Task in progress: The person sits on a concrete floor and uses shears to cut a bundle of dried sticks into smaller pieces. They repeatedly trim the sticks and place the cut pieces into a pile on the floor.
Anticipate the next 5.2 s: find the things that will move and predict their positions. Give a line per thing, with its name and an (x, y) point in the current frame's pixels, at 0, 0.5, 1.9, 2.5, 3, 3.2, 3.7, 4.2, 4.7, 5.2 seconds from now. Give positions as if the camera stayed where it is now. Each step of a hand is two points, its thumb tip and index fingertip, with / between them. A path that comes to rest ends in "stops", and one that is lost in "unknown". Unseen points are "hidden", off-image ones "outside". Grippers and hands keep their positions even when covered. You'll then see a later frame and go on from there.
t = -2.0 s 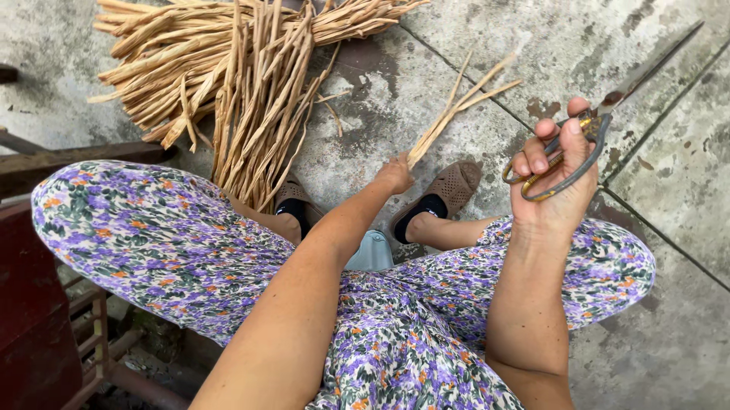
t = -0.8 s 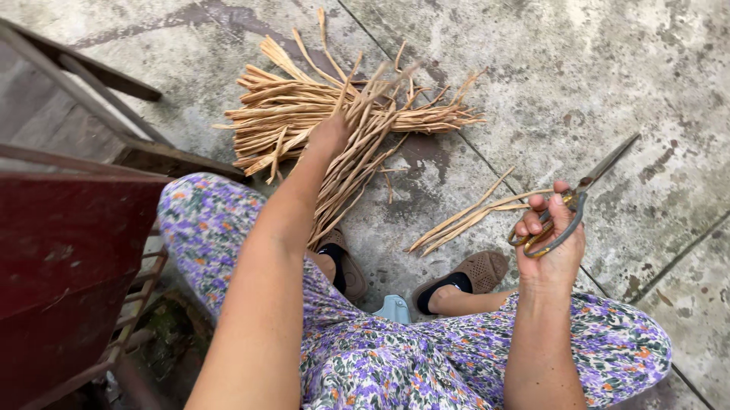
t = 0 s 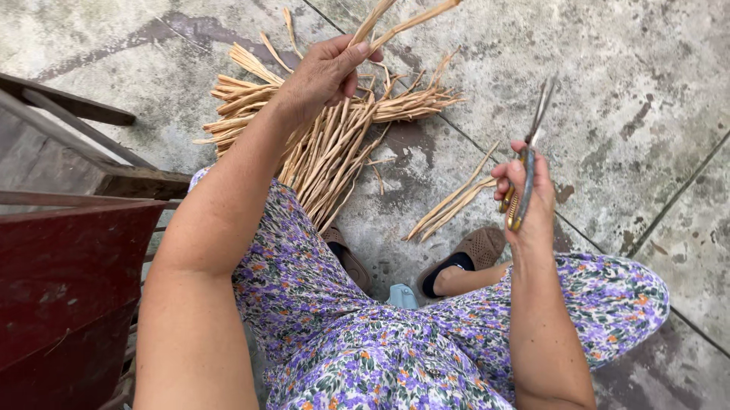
metal shears: (527, 154) (484, 146) (511, 138) (487, 142) (612, 132) (628, 139) (648, 149) (641, 141) (625, 132) (584, 136)
pair of long dried stalks: (336, 63) (344, 96) (353, 111) (398, 91) (536, 140) (512, 98) (364, 123) (476, 143) (489, 170) (489, 170)
left hand: (365, 46)/(378, 60) (374, 88)/(371, 103) (386, 113)/(381, 121) (406, 101)/(404, 104) (445, 170)/(439, 168) (425, 118)/(429, 115) (380, 79)/(380, 97) (473, 153)/(468, 145) (355, 132)/(351, 123) (322, 181)/(318, 180)
right hand: (513, 165)/(516, 147) (458, 162)/(491, 142) (496, 140)/(495, 141) (461, 143)/(472, 132) (588, 123)/(604, 113) (608, 131)/(617, 122) (667, 141)/(665, 129) (634, 146)/(629, 135) (614, 139)/(612, 130) (576, 133)/(575, 125)

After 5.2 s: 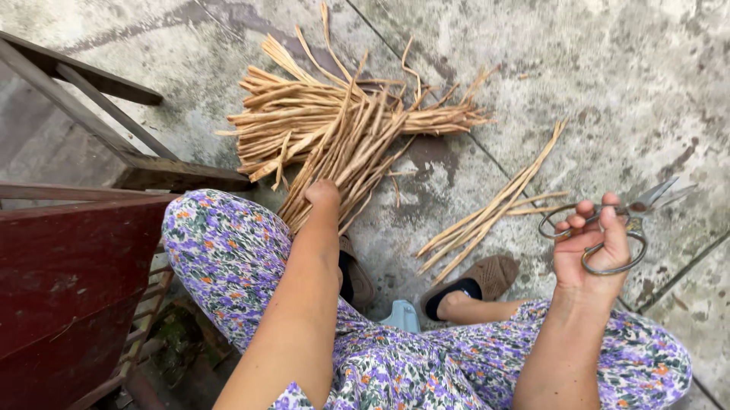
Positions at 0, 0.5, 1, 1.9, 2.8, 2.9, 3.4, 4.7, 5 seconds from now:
metal shears: (622, 214) (635, 229) (671, 240) (592, 192) (549, 188) (551, 192) (552, 195) (582, 190) (597, 190)
bunch of three dried stalks: (333, 177) (346, 132) outside (423, 74) (429, 131) (430, 129) (428, 130) (393, 89) (395, 93)
left hand: (329, 188)/(325, 186) (335, 163)/(332, 155) (405, 22)/outside (415, 108)/(422, 101) (438, 161)/(425, 160) (436, 160)/(425, 157) (438, 160)/(431, 156) (397, 122)/(398, 126) (394, 125)/(395, 128)
right hand: (613, 210)/(613, 200) (621, 227)/(624, 216) (635, 245)/(647, 220) (563, 207)/(583, 178) (523, 209)/(541, 181) (525, 212)/(544, 182) (526, 213)/(536, 192) (584, 192)/(555, 183) (599, 191)/(569, 185)

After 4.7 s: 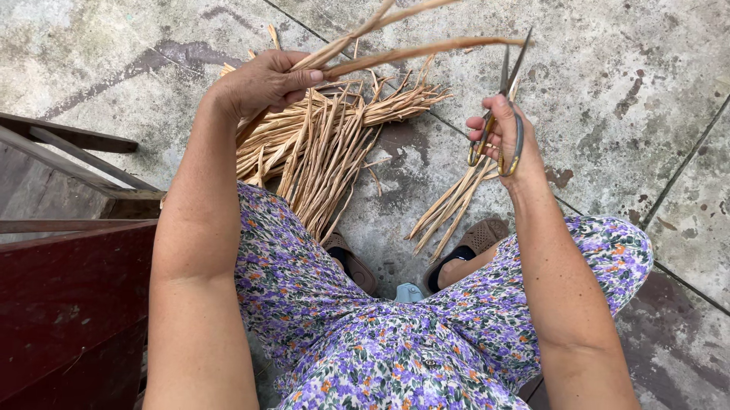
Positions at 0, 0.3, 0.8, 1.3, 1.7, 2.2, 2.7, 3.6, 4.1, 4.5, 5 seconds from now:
metal shears: (504, 100) (516, 95) (461, 117) (430, 134) (506, 115) (680, 141) (653, 123) (606, 110) (624, 110) (624, 115) (544, 127)
bunch of three dried stalks: (325, 66) (329, 69) (306, 55) (420, 83) (488, 114) (494, 154) (481, 187) stops
bunch of several dried stalks: hidden hidden hidden hidden hidden hidden hidden (315, 188) (302, 114) (313, 121) (347, 79)
left hand: (319, 76)/(325, 84) (318, 80)/(325, 87) (325, 11)/(329, 20) (414, 50)/(409, 40) (471, 163)/(473, 146) (478, 194)/(464, 184) (393, 175)/(376, 154) (313, 194)/(308, 193) (310, 119)/(302, 111) (324, 130)/(318, 135) (357, 85)/(360, 88)
right hand: (500, 96)/(486, 106) (513, 92)/(497, 102) (433, 123)/(444, 106) (404, 138)/(417, 122) (488, 113)/(505, 111) (681, 133)/(662, 126) (658, 124)/(640, 129) (600, 109)/(591, 114) (620, 108)/(612, 110) (613, 112)/(609, 111) (517, 128)/(527, 123)

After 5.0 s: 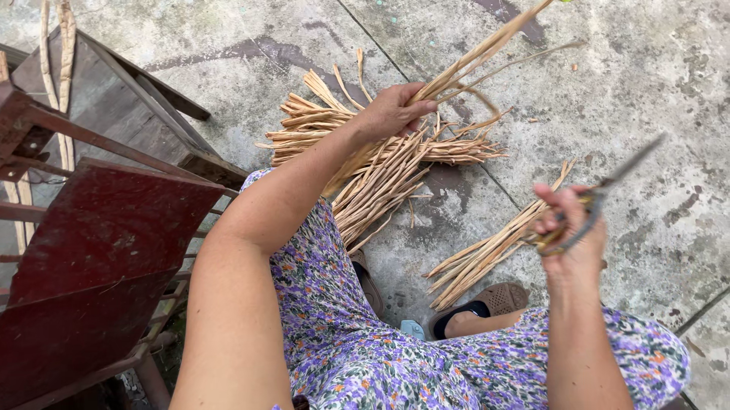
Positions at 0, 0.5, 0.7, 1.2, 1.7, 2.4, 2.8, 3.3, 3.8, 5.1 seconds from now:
metal shears: (593, 198) (611, 175) (614, 179) (631, 182) (559, 186) (551, 186) (542, 180) (544, 187) (579, 186) (508, 160)
bunch of several dried stalks: (428, 97) (535, 177) (531, 176) (454, 124) (448, 124) (441, 117) (444, 123) (439, 117) (432, 121) (489, 128)
left hand: (435, 105)/(435, 109) (506, 199)/(500, 189) (515, 197)/(513, 187) (494, 114)/(500, 121) (489, 120)/(490, 124) (487, 109)/(476, 119) (491, 123)/(487, 125) (482, 95)/(483, 123) (473, 115)/(469, 137) (533, 86)/(531, 97)
right hand: (568, 191)/(578, 190) (574, 159)/(572, 160) (559, 164)/(571, 162) (601, 169)/(607, 165) (528, 188)/(544, 169) (515, 195)/(543, 175) (508, 194)/(536, 173) (554, 195)/(516, 179) (584, 185)/(550, 181) (467, 183)/(485, 163)

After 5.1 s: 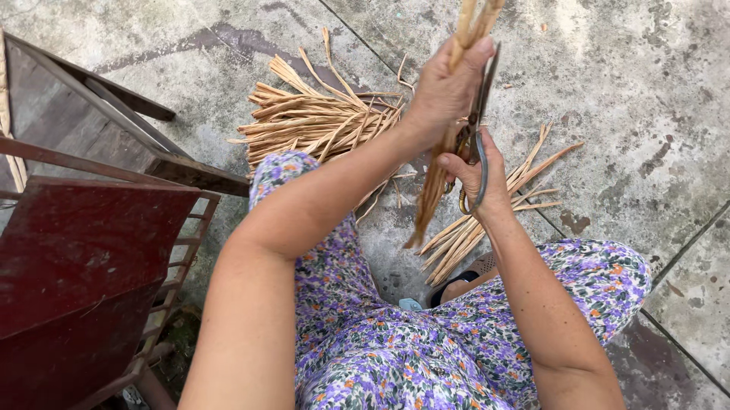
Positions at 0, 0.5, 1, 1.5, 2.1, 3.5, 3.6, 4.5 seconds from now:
metal shears: (476, 128) (599, 128) (695, 172) outside (689, 152) (646, 138) (642, 134) (541, 140)
bunch of several dried stalks: (454, 97) (570, 128) (510, 129) (497, 196) stops
bunch of long dried stalks: hidden hidden hidden hidden hidden (345, 108) (350, 92) (390, 56)
left hand: (488, 46)/(489, 58) (536, 173)/(536, 116) (515, 144)/(507, 141) (459, 241)/(457, 218) (370, 163)/(353, 151) (339, 126)/(339, 122) (357, 101)/(353, 108) (433, 49)/(431, 67)
right hand: (437, 157)/(453, 134) (559, 119)/(570, 116) (701, 160)/(680, 157) outside/(720, 181) (706, 162)/(689, 158) (635, 128)/(626, 126) (628, 127)/(620, 124) (515, 153)/(529, 134)

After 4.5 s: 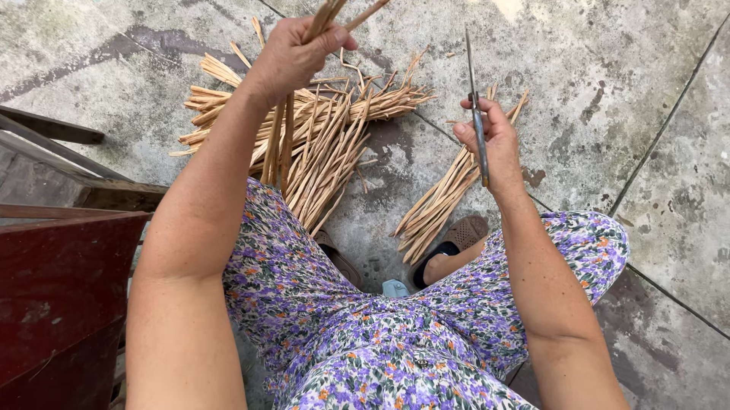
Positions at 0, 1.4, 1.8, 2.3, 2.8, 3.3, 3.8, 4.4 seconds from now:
metal shears: (476, 108) (450, 102) (449, 103) (437, 105) (501, 88) (499, 83) (469, 84) (400, 116)
bunch of long dried stalks: (302, 48) (342, 70) (356, 78) (349, 68) (325, 58) (321, 69) (343, 100) (374, 82)
left hand: (345, 34)/(349, 52) (370, 66)/(368, 79) (374, 80)/(351, 92) (363, 77)/(338, 87) (344, 64)/(331, 71) (340, 79)/(326, 80) (354, 111)/(350, 115) (384, 41)/(396, 62)
right hand: (453, 126)/(465, 104) (425, 122)/(436, 103) (424, 127)/(439, 98) (416, 128)/(425, 109) (489, 92)/(482, 85) (479, 88)/(475, 87) (449, 99)/(452, 93) (374, 143)/(385, 107)

